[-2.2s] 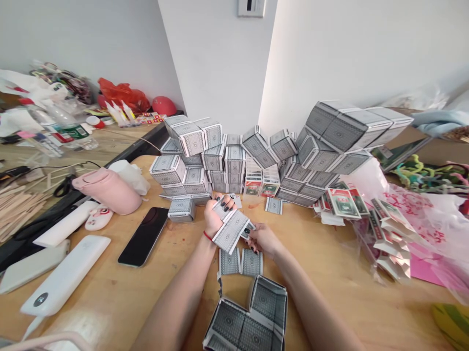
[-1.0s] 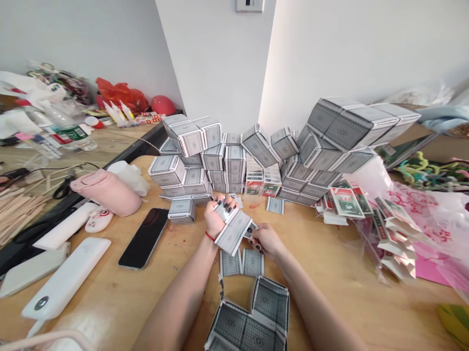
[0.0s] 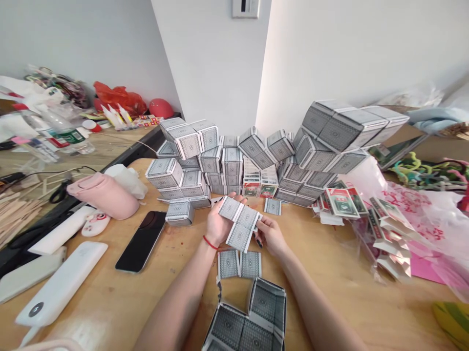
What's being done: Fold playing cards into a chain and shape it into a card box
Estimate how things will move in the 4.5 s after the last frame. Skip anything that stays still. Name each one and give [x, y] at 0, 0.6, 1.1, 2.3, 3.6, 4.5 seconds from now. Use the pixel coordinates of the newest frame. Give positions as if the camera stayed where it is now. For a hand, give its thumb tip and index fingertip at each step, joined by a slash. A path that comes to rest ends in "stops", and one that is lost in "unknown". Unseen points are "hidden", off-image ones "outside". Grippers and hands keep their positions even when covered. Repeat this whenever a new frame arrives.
chain of folded playing cards: [240, 222] [247, 212] [241, 213] [237, 209] [255, 200] [257, 198]
folded grey-backed playing card: [229, 263] [229, 263] [229, 263] [229, 263] [229, 263] [236, 269]
left hand: [226, 200]/[233, 194] [245, 216]/[243, 212] [246, 218]/[243, 198] [243, 214]/[244, 207] [248, 218]/[247, 224] [249, 216]/[248, 225]
right hand: [254, 220]/[256, 227] [270, 210]/[264, 212] [258, 218]/[259, 206] [246, 226]/[243, 230] [257, 219]/[255, 223] [258, 215]/[256, 223]

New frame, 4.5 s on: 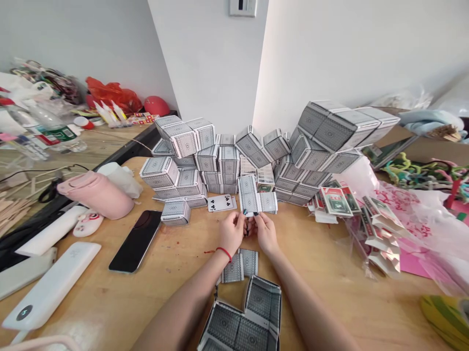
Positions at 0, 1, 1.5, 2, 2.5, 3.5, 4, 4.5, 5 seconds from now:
chain of folded playing cards: [254, 197] [256, 199] [262, 201] [263, 203] stops
left hand: [246, 215]/[244, 224] [244, 214]/[243, 224] [252, 216]/[251, 227] [257, 220]/[255, 235] [256, 220]/[253, 233] [257, 223]/[254, 233] [259, 225]/[257, 236] [253, 220]/[254, 232] [249, 218]/[252, 231]
right hand: [254, 214]/[252, 222] [251, 215]/[248, 220] [253, 212]/[247, 221] [255, 209]/[244, 204] [253, 209]/[239, 213] [256, 209]/[245, 209] [258, 209]/[246, 206] [257, 212]/[246, 208] [252, 214]/[242, 219]

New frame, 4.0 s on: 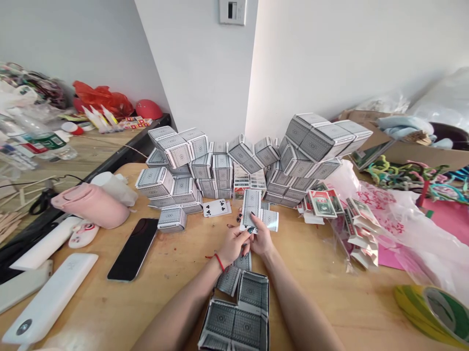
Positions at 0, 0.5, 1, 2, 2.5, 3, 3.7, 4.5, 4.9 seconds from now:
chain of folded playing cards: [256, 211] [255, 210] [253, 210] [252, 210] [247, 208] [244, 206] [245, 205] [246, 211] [247, 212]
left hand: [251, 230]/[251, 240] [246, 225]/[247, 235] [243, 223]/[246, 235] [240, 223]/[245, 224] [236, 221]/[238, 225] [236, 220]/[237, 221] [236, 223]/[239, 217] [236, 224]/[237, 227] [236, 222]/[236, 224]
right hand: [251, 214]/[240, 211] [250, 217]/[239, 213] [245, 220]/[236, 224] [248, 220]/[240, 217] [243, 225]/[242, 229] [249, 224]/[262, 204] [246, 223]/[246, 224] [253, 219]/[258, 216] [252, 219]/[258, 219]

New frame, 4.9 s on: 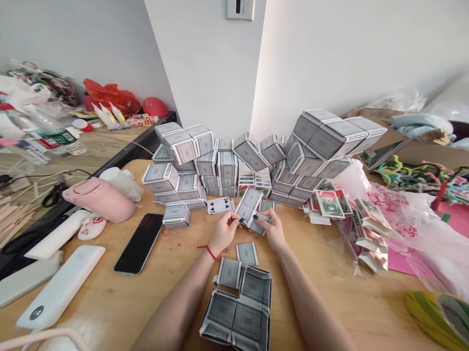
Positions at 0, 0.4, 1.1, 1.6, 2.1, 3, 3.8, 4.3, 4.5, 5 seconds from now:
chain of folded playing cards: [251, 210] [249, 210] [248, 219] [249, 222] [245, 221] [247, 218] [246, 213] [246, 222] [246, 223] [250, 217]
left hand: [240, 219]/[240, 222] [239, 216]/[238, 213] [235, 212]/[233, 220] [232, 212]/[232, 223] [231, 212]/[230, 222] [237, 215]/[237, 222] [229, 209]/[237, 212] [234, 214]/[236, 211] [232, 213]/[237, 210] [222, 212]/[227, 202]
right hand: [257, 217]/[262, 218] [255, 217]/[253, 220] [256, 220]/[257, 217] [267, 211]/[253, 216] [262, 212]/[251, 216] [266, 213]/[262, 231] [265, 212]/[258, 223] [255, 217]/[253, 206] [253, 219]/[249, 207] [259, 215]/[254, 213]

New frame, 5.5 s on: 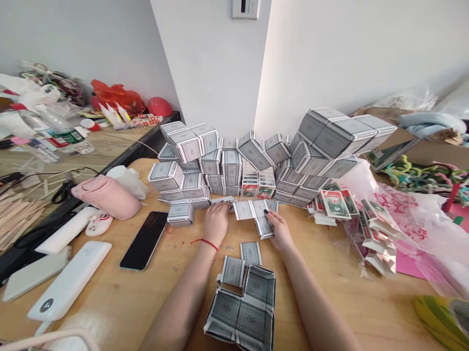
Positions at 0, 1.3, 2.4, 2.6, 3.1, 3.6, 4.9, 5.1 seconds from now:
chain of folded playing cards: [256, 214] [259, 212] [262, 218] [262, 217] [262, 222] stops
black-suit playing card: [223, 201] [226, 204] [229, 206] [231, 205] [231, 215] stops
left hand: [228, 210]/[232, 206] [229, 212]/[235, 212] [231, 215]/[240, 211] [220, 211]/[222, 198] [231, 211]/[234, 204] [234, 214]/[235, 210] [245, 222]/[239, 223] [244, 223]/[238, 224]
right hand: [266, 213]/[263, 212] [268, 212]/[268, 213] [266, 215]/[270, 206] [267, 215]/[272, 206] [266, 218]/[270, 209] stops

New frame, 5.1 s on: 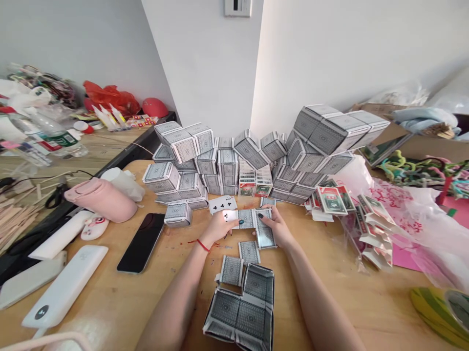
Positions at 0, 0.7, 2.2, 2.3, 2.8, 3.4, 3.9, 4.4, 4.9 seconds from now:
left hand: [242, 222]/[236, 223] [241, 221]/[234, 222] [240, 218]/[236, 226] [240, 218]/[236, 226] [234, 210]/[231, 229] stops
right hand: [263, 218]/[265, 210] [260, 218]/[264, 211] [258, 219]/[261, 212] [257, 219]/[261, 212] [260, 217]/[264, 210] [258, 217]/[261, 211] [253, 222]/[261, 211] stops

